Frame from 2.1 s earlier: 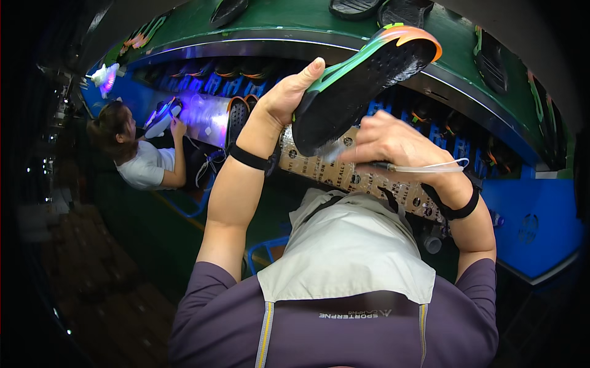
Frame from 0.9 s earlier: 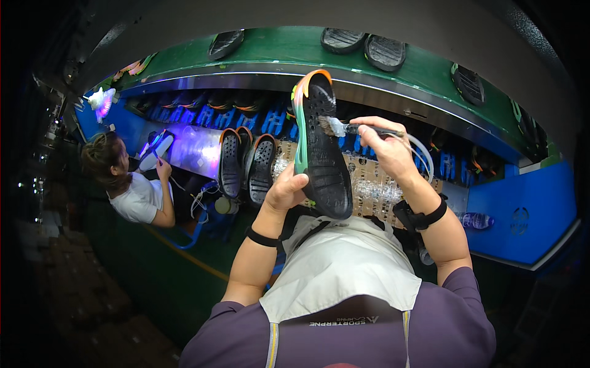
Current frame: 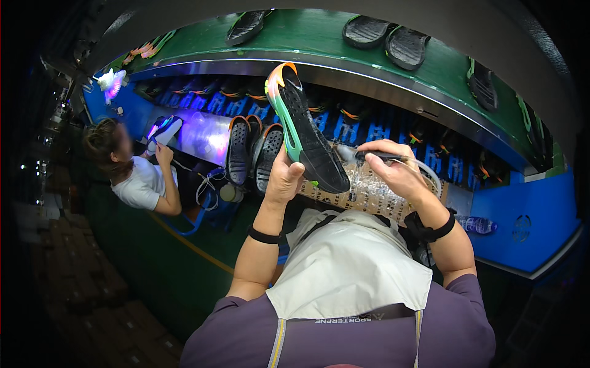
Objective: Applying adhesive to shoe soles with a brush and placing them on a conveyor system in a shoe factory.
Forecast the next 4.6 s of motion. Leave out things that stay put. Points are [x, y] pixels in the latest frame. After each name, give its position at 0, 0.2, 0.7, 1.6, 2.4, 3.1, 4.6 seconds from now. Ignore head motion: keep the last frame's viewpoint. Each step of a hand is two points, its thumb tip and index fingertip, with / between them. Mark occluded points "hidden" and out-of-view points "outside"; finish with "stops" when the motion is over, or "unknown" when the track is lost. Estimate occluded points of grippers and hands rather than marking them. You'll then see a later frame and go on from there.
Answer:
glue brush with tube: [364, 155] [367, 160] [352, 157] [370, 169] [379, 173] [379, 174] [374, 160]
black sole with green-orange rim: [305, 133] [301, 133] [316, 155] [200, 44] [211, 33] [204, 43] [204, 43]
left hand: [300, 167]/[306, 132] [297, 169]/[300, 132] [288, 164]/[319, 151] [195, 76]/[222, 66] [214, 35]/[206, 33] [221, 44]/[205, 48] [197, 66]/[196, 66]
right hand: [366, 160]/[360, 153] [368, 164]/[362, 159] [356, 168]/[351, 152] [375, 178]/[372, 166] [377, 178]/[378, 169] [380, 178]/[382, 172] [378, 165]/[376, 156]

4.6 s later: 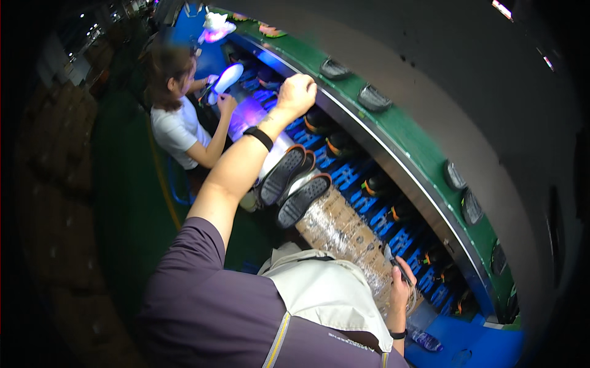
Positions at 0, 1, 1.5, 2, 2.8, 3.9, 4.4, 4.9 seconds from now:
glue brush with tube: [395, 262] [396, 259] [403, 252] [401, 247] [392, 205] [376, 229] [364, 234] [363, 239]
black sole with green-orange rim: hidden hidden [275, 65] [308, 178] [363, 228] [362, 232] [350, 219] [344, 185]
left hand: [315, 84]/[313, 83] [259, 54]/[250, 44] [279, 71]/[266, 65] [310, 188]/[320, 174] [341, 197]/[374, 205] [345, 200]/[379, 207] [332, 191]/[366, 193] [319, 167]/[370, 180]
right hand: [395, 268]/[397, 259] [394, 261]/[397, 260] [402, 257]/[405, 249] [405, 253]/[403, 243] [394, 212]/[391, 202] [378, 240]/[377, 224] [359, 245]/[362, 231] [356, 250]/[360, 238]

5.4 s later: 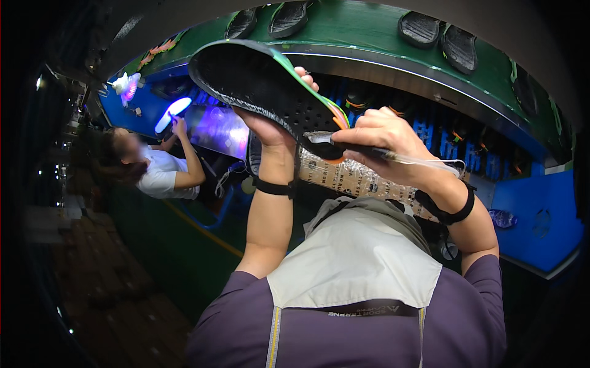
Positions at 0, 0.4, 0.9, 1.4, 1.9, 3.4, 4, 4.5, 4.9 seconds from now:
glue brush with tube: [343, 144] [353, 157] [357, 143] [353, 138] [328, 153] [373, 134] [337, 117] [319, 156] [298, 102]
black sole with green-orange rim: [272, 94] [293, 77] [361, 75] [332, 74] [268, 93] [302, 162] [317, 147] [306, 126] [309, 134]
left hand: [226, 98]/[286, 62] [233, 71]/[316, 49] [329, 32]/[366, 59] [291, 38]/[333, 42] [232, 93]/[276, 67] [270, 159]/[303, 159] [299, 156]/[327, 145] [286, 141]/[312, 127] [285, 143]/[310, 122]
right hand: [350, 159]/[341, 142] [357, 167]/[340, 152] [353, 155]/[338, 144] [358, 144]/[347, 130] [328, 165]/[314, 147] [375, 135]/[371, 131] [331, 117]/[332, 116] [312, 160]/[311, 154] [293, 106]/[284, 90]

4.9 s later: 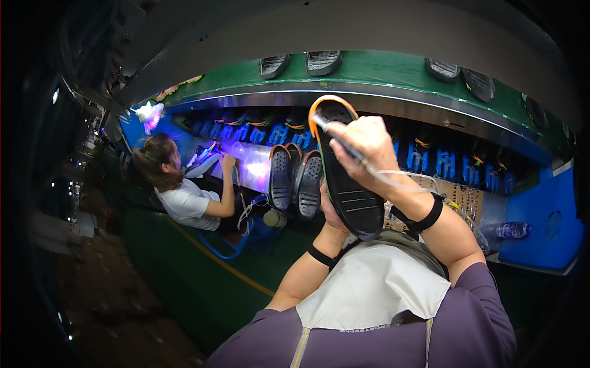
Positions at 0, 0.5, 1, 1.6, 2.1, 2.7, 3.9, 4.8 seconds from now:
glue brush with tube: [343, 142] [329, 153] [328, 192] [338, 204] [350, 222] [358, 198] [362, 204] [355, 216]
black sole with green-orange rim: [347, 170] [330, 163] [317, 147] [301, 142] [298, 139] [330, 127] [357, 134] [353, 156]
left hand: [323, 180]/[348, 158] [308, 172]/[337, 151] [310, 171]/[338, 150] [279, 161]/[320, 133] [265, 157]/[320, 128] [288, 134]/[338, 124] [314, 129]/[349, 131] [318, 133]/[348, 145]
right hand: [337, 145]/[329, 129] [332, 164]/[323, 150] [333, 201]/[315, 192] [346, 210]/[328, 202] [359, 227]/[338, 219] [370, 213]/[348, 199] [364, 214]/[348, 205] [358, 223]/[343, 215]

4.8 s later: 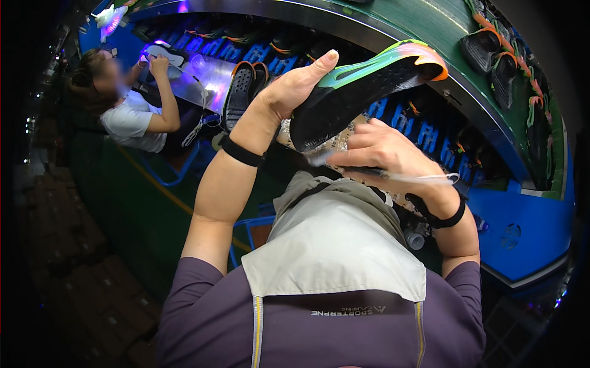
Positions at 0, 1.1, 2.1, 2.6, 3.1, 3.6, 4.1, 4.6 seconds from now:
glue brush with tube: [348, 167] [340, 154] [360, 116] [363, 128] [340, 98] [325, 133] [363, 123] [375, 126]
black sole with green-orange rim: [361, 92] [323, 97] [299, 92] [295, 88] [301, 97] [287, 108] outside outside
left hand: [329, 50]/[357, 78] [286, 79]/[338, 88] [291, 112]/[298, 84] [291, 115]/[291, 80] [280, 118]/[297, 90] [252, 109]/[290, 101] [204, 1]/outside outside
right hand: [350, 176]/[335, 161] [341, 168]/[325, 152] [359, 114]/[354, 110] [357, 129]/[352, 125] [344, 96]/[337, 91] [331, 143]/[321, 127] [365, 131]/[363, 118] [377, 131]/[374, 120]

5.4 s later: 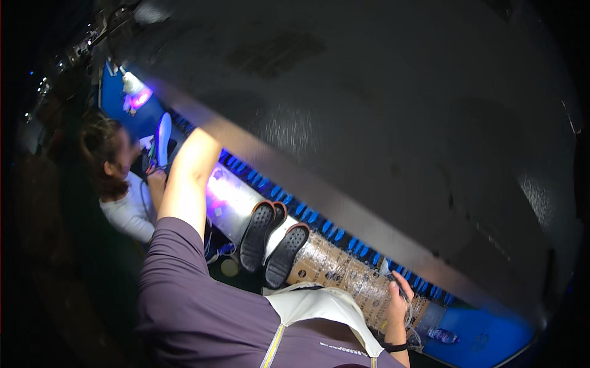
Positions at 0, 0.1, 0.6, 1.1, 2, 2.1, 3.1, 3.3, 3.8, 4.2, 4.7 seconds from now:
glue brush with tube: [394, 279] [401, 291] [395, 268] [403, 281] [378, 272] [378, 270] [398, 283] [378, 293] [380, 300] [367, 316] [360, 332]
black sole with green-orange rim: hidden hidden hidden [255, 128] [352, 278] [352, 279] [359, 285] [360, 286] [355, 279] [342, 267] [326, 254]
left hand: [238, 103]/[228, 99] [221, 105]/[211, 103] [241, 96]/[230, 95] [256, 133]/[257, 130] [319, 260]/[362, 258] [324, 261]/[364, 258] [336, 267]/[371, 260] [337, 271]/[371, 265] [331, 264]/[364, 253] [315, 257]/[368, 252] [282, 245]/[350, 229]
right hand: [392, 285]/[393, 276] [389, 284]/[390, 277] [395, 276]/[398, 267] [407, 283]/[404, 277] [380, 278]/[376, 268] [381, 274]/[377, 265] [392, 295]/[393, 284] [381, 303]/[375, 289] [377, 304]/[376, 295] [363, 323]/[362, 316] [360, 339]/[356, 333]

